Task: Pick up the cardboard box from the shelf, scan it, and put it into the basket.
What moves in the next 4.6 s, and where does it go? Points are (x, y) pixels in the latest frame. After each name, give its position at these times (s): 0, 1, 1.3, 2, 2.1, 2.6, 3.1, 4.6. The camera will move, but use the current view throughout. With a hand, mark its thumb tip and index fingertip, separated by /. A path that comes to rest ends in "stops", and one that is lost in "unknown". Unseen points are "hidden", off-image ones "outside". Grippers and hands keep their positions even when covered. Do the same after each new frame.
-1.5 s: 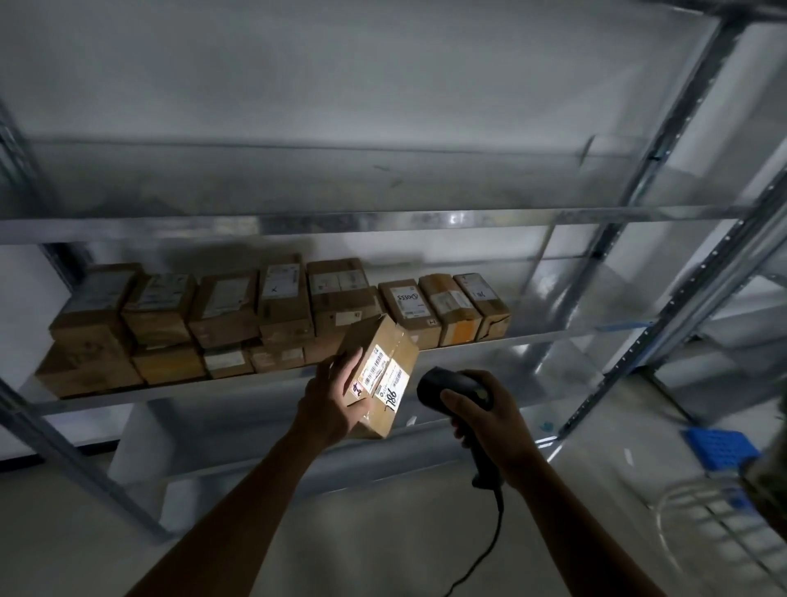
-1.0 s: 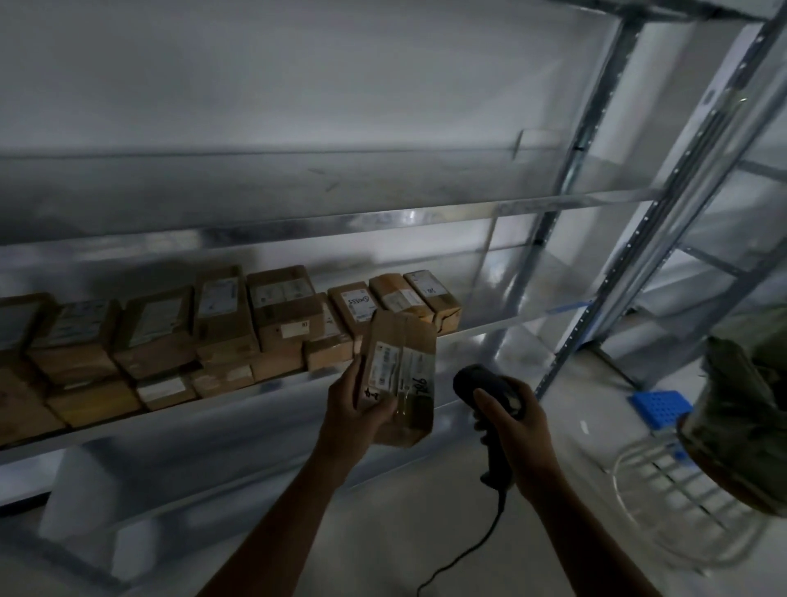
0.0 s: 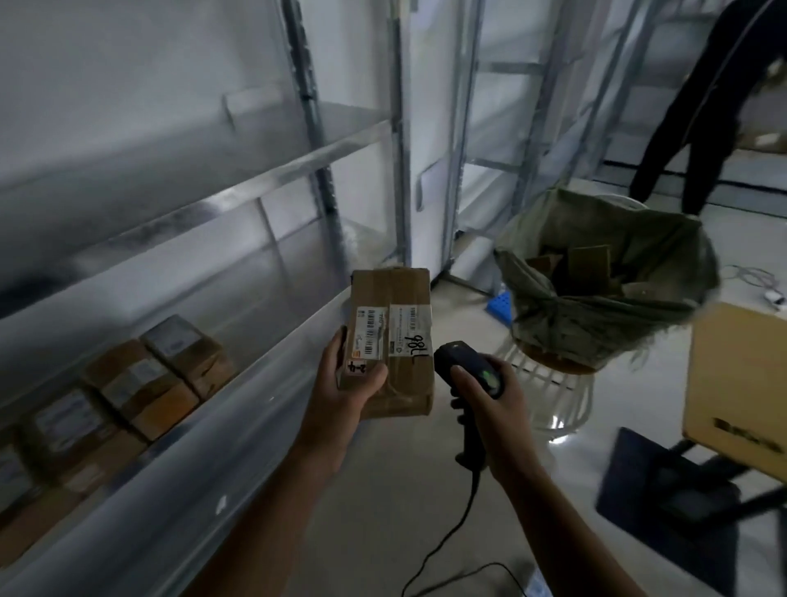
black handheld barcode scanner: (469, 375) (559, 236) (594, 231) (642, 235) (631, 239) (580, 224) (505, 231) (253, 295)
wide taped cardboard box marked 786: (390, 341) (519, 250) (545, 248) (578, 284) (587, 280) (587, 280) (587, 280) hidden
narrow cardboard box marked 7786: (188, 353) hidden hidden hidden hidden hidden hidden (177, 334)
left hand: (386, 370)/(361, 327) (497, 218)/(489, 199) (530, 213)/(525, 196) (579, 230)/(566, 225) (575, 236)/(564, 230) (542, 224)/(541, 208) (476, 232)/(460, 218) (221, 331)/(190, 333)
right hand: (455, 370)/(471, 356) (544, 230)/(568, 230) (583, 223)/(605, 225) (635, 226)/(649, 232) (624, 229)/(639, 237) (566, 221)/(587, 221) (492, 230)/(507, 225) (245, 303)/(252, 289)

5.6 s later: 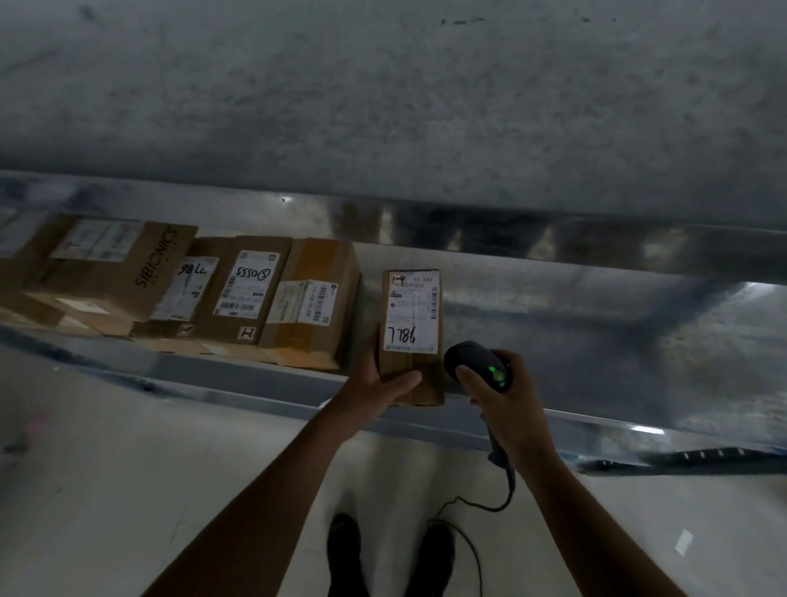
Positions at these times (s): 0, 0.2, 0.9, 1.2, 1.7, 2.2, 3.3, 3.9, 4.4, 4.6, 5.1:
black handheld barcode scanner: (480, 370) (481, 380) (491, 517) outside outside outside hidden hidden hidden hidden hidden
narrow cardboard box marked 7786: (412, 335) (414, 340) (431, 390) (410, 400) (420, 401) (560, 474) hidden hidden outside stops
left hand: (420, 379)/(403, 333) (424, 392)/(406, 345) (396, 498)/(372, 384) (358, 526)/(330, 412) (358, 529)/(351, 407) outside/(530, 552) unknown
right hand: (460, 373)/(482, 357) (459, 381)/(480, 368) (463, 513)/(498, 489) (454, 596)/(495, 575) outside outside unknown

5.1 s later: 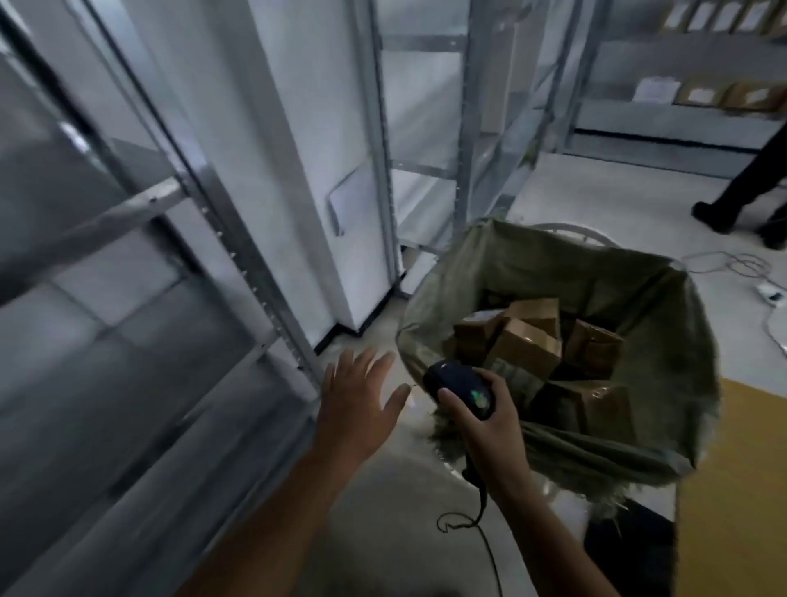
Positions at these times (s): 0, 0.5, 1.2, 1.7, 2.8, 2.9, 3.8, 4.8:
black handheld barcode scanner: (460, 390) (185, 483) outside outside outside outside outside outside
left hand: (405, 384)/(389, 359) (84, 538)/(88, 491) outside outside outside outside outside outside
right hand: (439, 397)/(465, 369) (156, 510)/(191, 457) outside outside outside outside outside outside

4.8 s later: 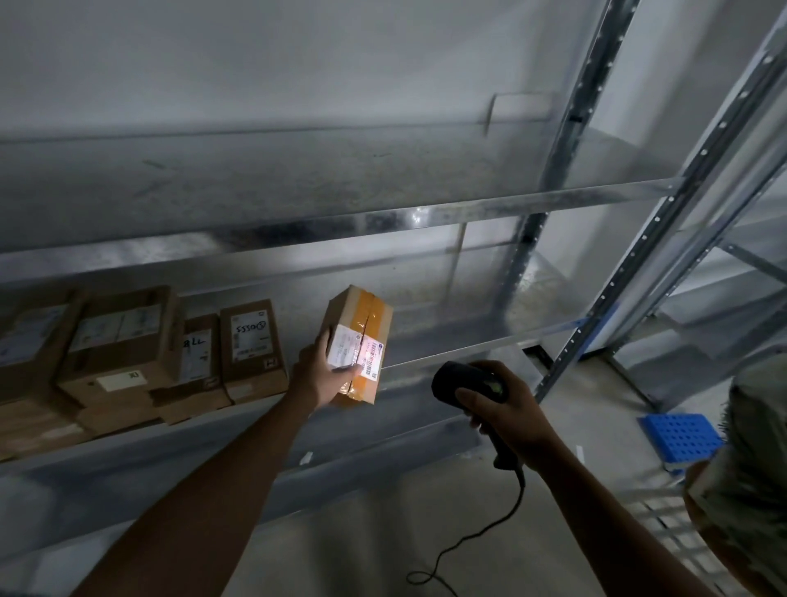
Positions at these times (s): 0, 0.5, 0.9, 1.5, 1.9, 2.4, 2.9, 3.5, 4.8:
black handheld barcode scanner: (471, 388) (481, 382) (508, 405) (721, 418) outside outside outside outside (720, 376)
cardboard box with orange tape: (357, 345) (347, 348) (420, 357) (672, 354) outside outside outside outside outside
left hand: (363, 368)/(331, 331) (356, 372)/(324, 335) (428, 384)/(402, 345) (643, 387)/(596, 339) outside outside outside outside (646, 380)/(613, 345)
right hand: (460, 395)/(467, 371) (469, 389)/(476, 364) (492, 409)/(509, 386) (700, 415)/(732, 402) outside outside outside outside (706, 384)/(715, 362)

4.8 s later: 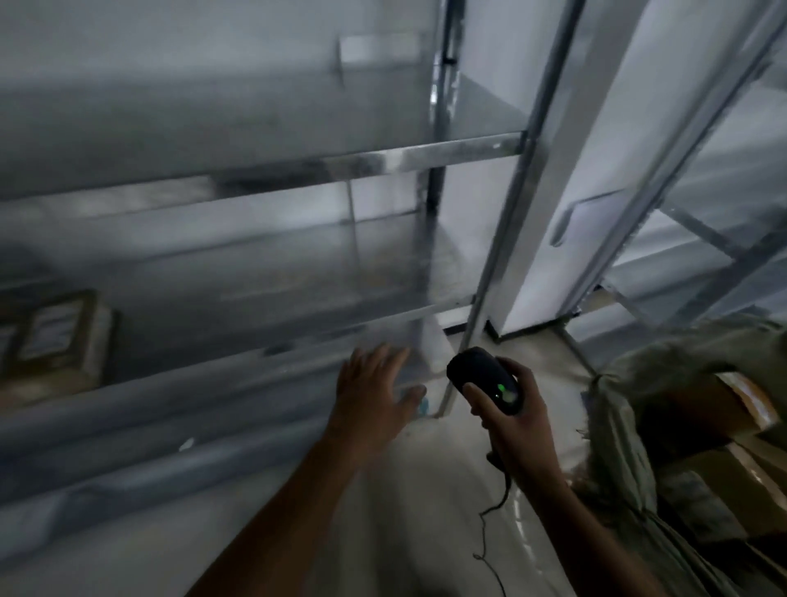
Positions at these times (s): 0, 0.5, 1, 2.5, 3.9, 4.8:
black handheld barcode scanner: (486, 380) (225, 388) (77, 376) (153, 328) (20, 428) (237, 440)
cardboard box marked 5550: (59, 342) (59, 342) (59, 342) (114, 345) (66, 362) (191, 348)
left hand: (419, 382)/(402, 340) (159, 407)/(137, 369) (14, 409)/outside (104, 362)/(62, 339) (25, 426)/outside (176, 412)/(127, 344)
right hand: (464, 390)/(489, 363) (204, 412)/(230, 367) (60, 401)/(79, 357) (136, 340)/(158, 320) outside/(35, 408) (221, 441)/(238, 423)

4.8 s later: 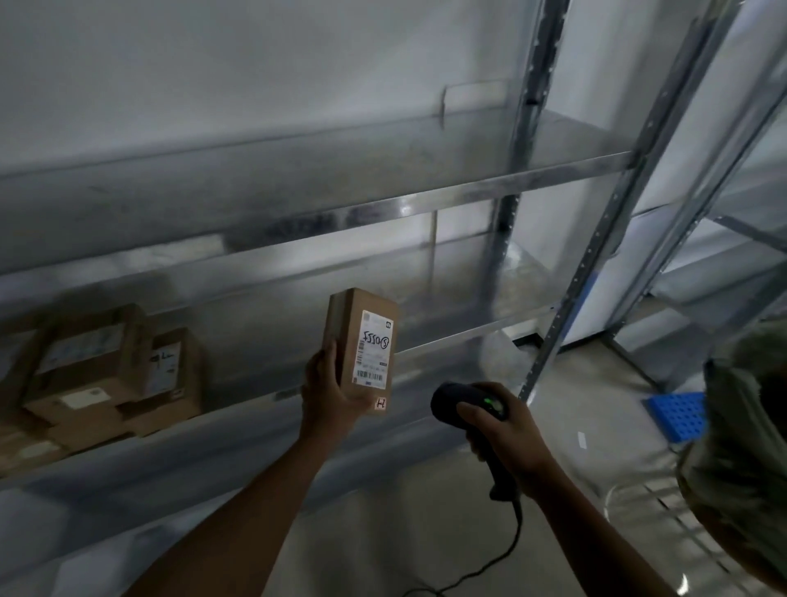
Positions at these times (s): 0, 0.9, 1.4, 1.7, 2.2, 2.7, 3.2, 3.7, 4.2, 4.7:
black handheld barcode scanner: (470, 409) (758, 448) outside outside outside outside outside outside (602, 328) (359, 316)
cardboard box marked 5550: (363, 348) (623, 359) (764, 352) outside outside outside outside outside hidden hidden
left hand: (379, 398)/(332, 341) (631, 402)/(605, 330) (751, 375)/(733, 308) outside outside outside outside (768, 337)/(738, 309) (550, 336)/(518, 313) (320, 345)/(288, 331)
right hand: (459, 409)/(464, 395) (747, 439)/(754, 431) outside outside outside outside outside outside (589, 333)/(599, 314) (350, 326)/(356, 306)

